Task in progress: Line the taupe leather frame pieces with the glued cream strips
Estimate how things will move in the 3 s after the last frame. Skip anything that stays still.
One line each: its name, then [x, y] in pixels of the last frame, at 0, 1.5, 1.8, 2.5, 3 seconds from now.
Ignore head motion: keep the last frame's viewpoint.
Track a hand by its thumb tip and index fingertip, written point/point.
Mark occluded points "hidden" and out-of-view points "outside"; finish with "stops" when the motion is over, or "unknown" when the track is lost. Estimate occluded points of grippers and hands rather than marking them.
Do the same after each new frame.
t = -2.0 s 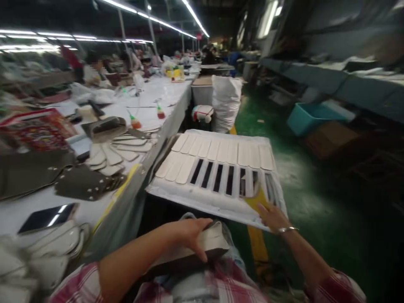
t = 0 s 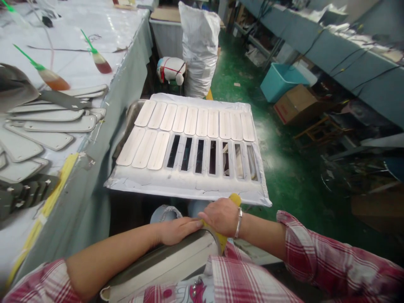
yellow plastic scraper: [221, 231] hidden [244, 262] [231, 254] [254, 263]
taupe leather bag body: [164, 268] [157, 275] [158, 276] [156, 273] [157, 273]
left hand: [204, 222]/[207, 234] [215, 263]/[207, 220] [207, 255]/[210, 220] [202, 267]/[207, 222] [205, 271]/[197, 225]

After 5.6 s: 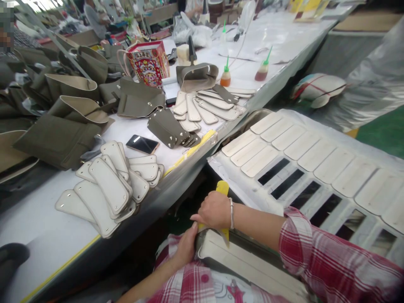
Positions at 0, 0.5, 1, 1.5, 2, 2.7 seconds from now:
yellow plastic scraper: [222, 210] [233, 221] [235, 268] outside [194, 290] [205, 272]
taupe leather bag body: [249, 265] [252, 261] [246, 273] [246, 279] [248, 289] [263, 276]
left hand: [199, 233]/[200, 228] [202, 220]/[208, 216] [208, 229]/[214, 225] [205, 242]/[207, 232] [186, 231]/[211, 225] [208, 224]/[217, 225]
right hand: [191, 219]/[205, 215] [205, 214]/[215, 219] unknown

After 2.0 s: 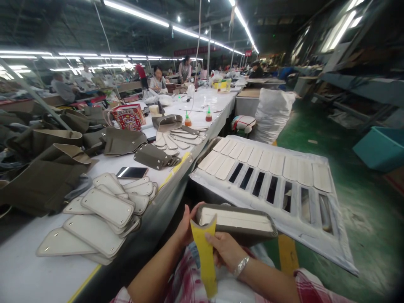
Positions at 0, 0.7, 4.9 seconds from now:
yellow plastic scraper: [205, 251] [205, 250] [284, 220]
taupe leather bag body: [235, 224] [240, 213] [228, 204]
taupe leather base panel with metal studs: [150, 157] [150, 157] [218, 238]
left hand: [189, 204]/[204, 203] [202, 199]/[207, 201] unknown
right hand: [205, 233]/[205, 245] [209, 223]/[207, 239] [274, 219]/[277, 227]

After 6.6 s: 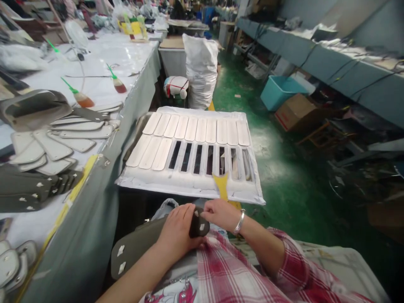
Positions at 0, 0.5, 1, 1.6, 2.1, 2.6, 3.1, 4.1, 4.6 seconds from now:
taupe leather bag body: [150, 222] [152, 220] [149, 222] [153, 225] [151, 225] [157, 222] [158, 219] [159, 224] [146, 234]
left hand: [199, 238]/[196, 207] [199, 235]/[197, 208] [200, 249]/[197, 221] [98, 267]/[99, 274] [109, 259]/[99, 268] [110, 263]/[102, 263] [115, 261]/[103, 260] [160, 261]/[154, 224] [139, 224]/[141, 207]
right hand: [204, 214]/[208, 217] [205, 213]/[210, 218] [202, 214]/[209, 215] [121, 283]/[113, 241] [124, 274]/[111, 242] [125, 274]/[111, 243] [121, 279]/[115, 241] [170, 244]/[164, 220] [158, 216]/[158, 199]

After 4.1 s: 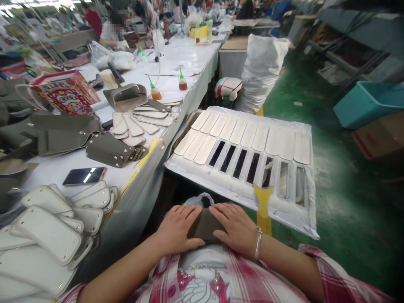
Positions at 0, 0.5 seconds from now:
taupe leather bag body: [205, 212] [196, 216]
left hand: [201, 244]/[202, 210] [192, 205]/[195, 191]
right hand: [213, 233]/[210, 210] [210, 204]/[209, 189]

